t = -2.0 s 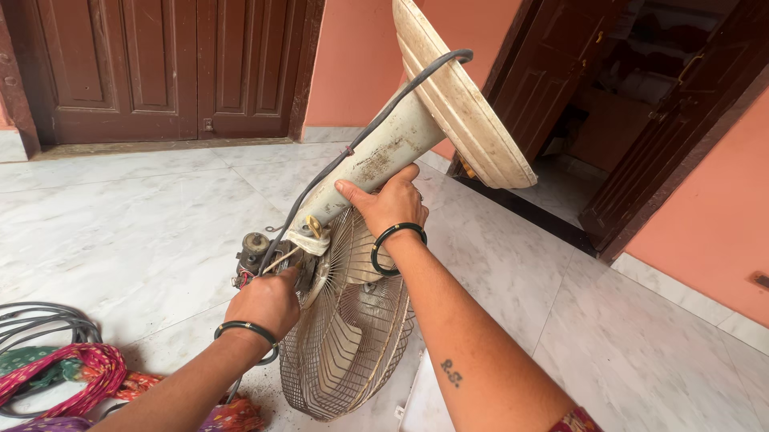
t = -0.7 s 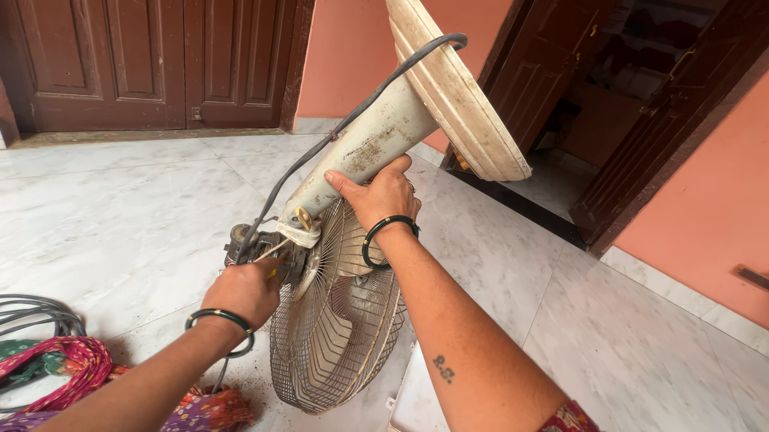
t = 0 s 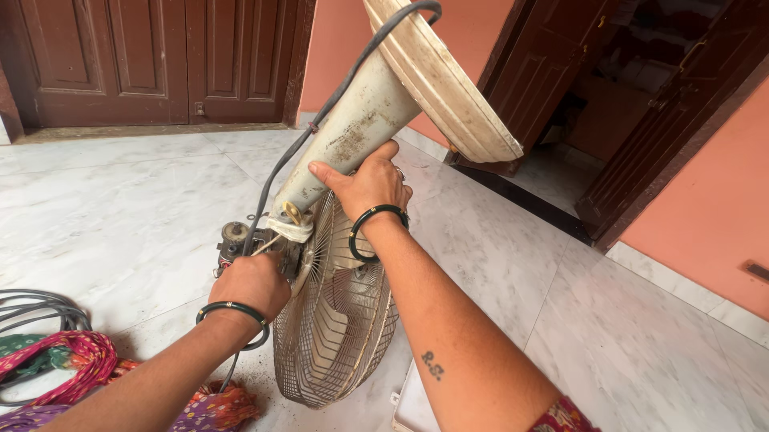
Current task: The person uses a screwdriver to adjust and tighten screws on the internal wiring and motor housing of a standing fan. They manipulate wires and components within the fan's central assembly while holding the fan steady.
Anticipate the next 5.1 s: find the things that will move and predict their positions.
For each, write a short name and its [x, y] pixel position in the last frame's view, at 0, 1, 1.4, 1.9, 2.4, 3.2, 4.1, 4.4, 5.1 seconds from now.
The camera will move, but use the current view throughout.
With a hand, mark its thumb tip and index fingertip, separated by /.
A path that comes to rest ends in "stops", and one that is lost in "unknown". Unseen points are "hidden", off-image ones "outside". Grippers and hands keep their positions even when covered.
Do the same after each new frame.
left hand: [275, 278]/[277, 270] [282, 274]/[280, 264] [280, 260]/[278, 248] [266, 279]/[267, 275] [269, 273]/[264, 273] [269, 294]/[276, 285] [278, 282]/[286, 268] [289, 295]/[290, 298] [281, 283]/[286, 273]

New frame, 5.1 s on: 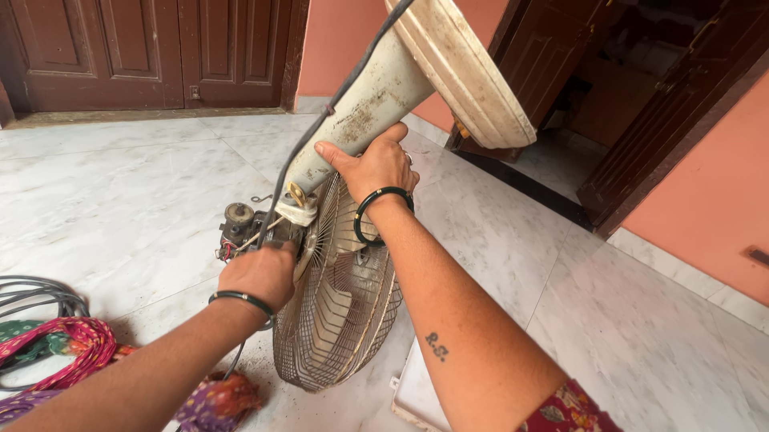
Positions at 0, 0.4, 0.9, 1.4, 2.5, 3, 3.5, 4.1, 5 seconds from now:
cream standing fan with wire cage: [308, 200] [306, 202] [310, 199] [311, 201] [307, 200] [305, 201] [294, 200] [293, 197] [290, 203]
yellow-handled screwdriver: hidden hidden hidden hidden hidden hidden [266, 299] [246, 273] [214, 230]
left hand: [279, 267]/[284, 258] [280, 261]/[289, 245] [280, 269]/[290, 251] [278, 271]/[291, 254] [288, 253]/[295, 248] [282, 281]/[290, 268] [253, 315]/[264, 287] [252, 275]/[258, 278] [213, 235]/[211, 224]
right hand: [317, 149]/[383, 139] [319, 152]/[386, 138] [322, 152]/[390, 140] [323, 150]/[389, 141] [324, 151]/[389, 142] [325, 152]/[387, 141] [307, 148]/[373, 134] [301, 146]/[366, 134] [322, 156]/[387, 137]

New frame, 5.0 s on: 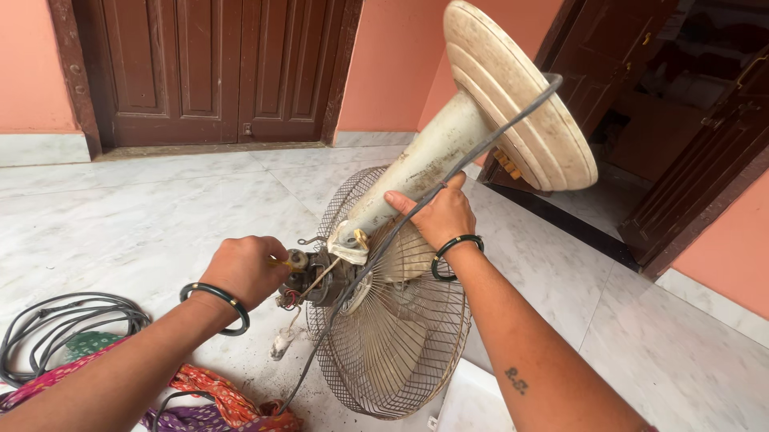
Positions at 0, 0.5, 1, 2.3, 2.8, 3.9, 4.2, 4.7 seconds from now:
cream standing fan with wire cage: [354, 240] [334, 246] [333, 248] [330, 251] [329, 251] [342, 249] stops
yellow-handled screwdriver: [286, 263] [280, 259] [275, 267] [295, 272] [290, 270] [284, 320] [284, 321] [268, 313]
left hand: [286, 267]/[283, 257] [289, 270]/[286, 254] [292, 275]/[283, 270] [292, 285]/[300, 273] [292, 282]/[298, 272] [270, 346]/[282, 318] [282, 347]/[284, 327] [283, 333]/[279, 320]
right hand: [388, 198]/[445, 180] [361, 201]/[409, 162] [349, 202]/[406, 161] [342, 206]/[397, 166] [342, 205]/[397, 165] [363, 203]/[422, 168] [364, 205]/[424, 171] [371, 200]/[432, 162]

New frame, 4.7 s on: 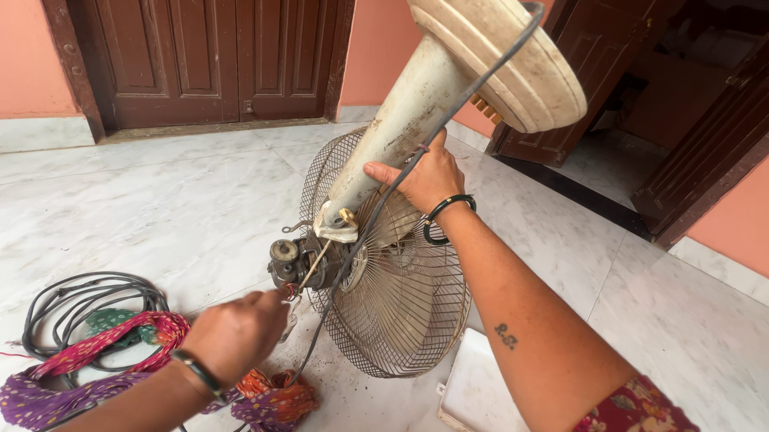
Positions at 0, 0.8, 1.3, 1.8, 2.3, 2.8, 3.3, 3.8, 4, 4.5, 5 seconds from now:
cream standing fan with wire cage: [342, 220] [345, 217] [344, 221] [329, 227] stops
yellow-handled screwdriver: [270, 289] [245, 277] [230, 270] [254, 228] [276, 241] [291, 240] [272, 241] [264, 236] [274, 244] [275, 240] [271, 310]
left hand: [284, 308]/[280, 295] [235, 290]/[240, 275] [226, 271]/[229, 266] [251, 236]/[246, 224] [280, 247]/[278, 243] [295, 254]/[286, 244] [281, 243]/[273, 255] [273, 233]/[261, 239] [288, 252]/[272, 243] [292, 241]/[266, 245] [287, 313]/[282, 293]
right hand: [367, 170]/[430, 128] [376, 170]/[417, 139] [376, 173]/[429, 140] [350, 173]/[406, 115] [346, 181]/[393, 116] [341, 193]/[384, 129] [340, 187]/[385, 116] [337, 186]/[382, 118] [339, 185]/[384, 116] [337, 183]/[381, 118] [343, 177]/[392, 116]

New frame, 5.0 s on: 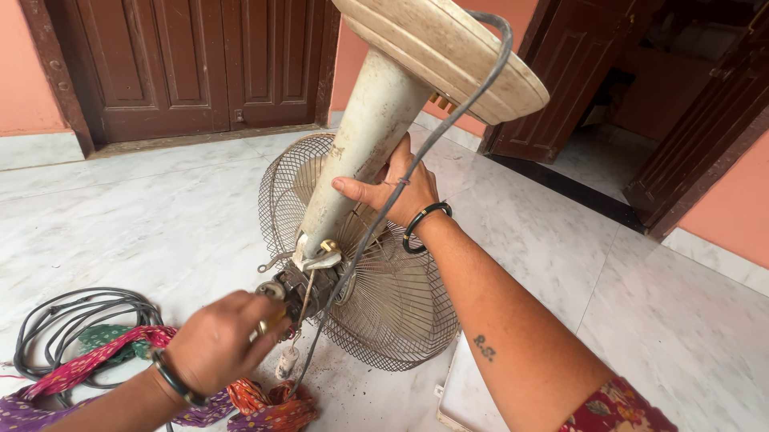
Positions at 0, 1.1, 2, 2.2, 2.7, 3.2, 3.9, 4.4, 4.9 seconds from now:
cream standing fan with wire cage: [322, 246] [322, 239] [323, 232] [323, 233] [318, 203] [259, 174] [341, 225] [373, 233] [396, 241]
yellow-handled screwdriver: [267, 326] [262, 270] [327, 286] [335, 285] [326, 258] [280, 241] hidden hidden hidden
left hand: [283, 328]/[278, 308] [275, 256]/[264, 272] [284, 220]/[337, 242] [298, 216]/[336, 233] [295, 191]/[310, 202] [268, 146]/[263, 166] [374, 247]/[356, 222] [390, 264]/[375, 238] [402, 281]/[386, 252]
right hand: [337, 190]/[384, 125] [338, 182]/[386, 123] [347, 156]/[396, 136] [348, 159]/[398, 136] [390, 159]/[410, 147] [415, 180]/[380, 191] [375, 289]/[347, 278] [361, 304]/[334, 296] [365, 318]/[340, 316]

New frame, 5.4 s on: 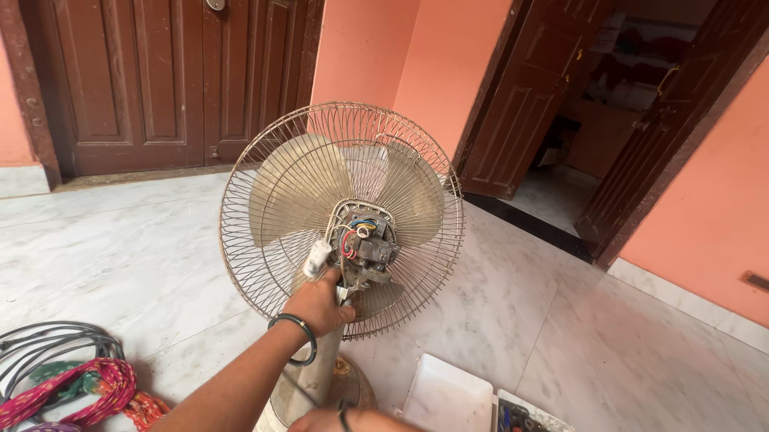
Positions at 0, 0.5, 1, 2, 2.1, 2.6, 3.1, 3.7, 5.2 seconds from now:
yellow-handled screwdriver: hidden hidden [317, 313] [338, 307] [341, 289] [349, 271] [348, 260] [358, 261] [331, 262]
left hand: [350, 313]/[338, 275] [336, 317]/[327, 270] [299, 307]/[291, 294] [352, 295]/[347, 284] [350, 288]/[347, 279] [362, 273]/[352, 256] [363, 261]/[348, 257] [369, 263]/[354, 259] [354, 259]/[334, 253]
right hand: [293, 392]/[283, 413] [419, 236]/[420, 222] [381, 219]/[363, 215] [381, 225]/[365, 214] [380, 226]/[365, 214] [383, 228]/[368, 216] stops

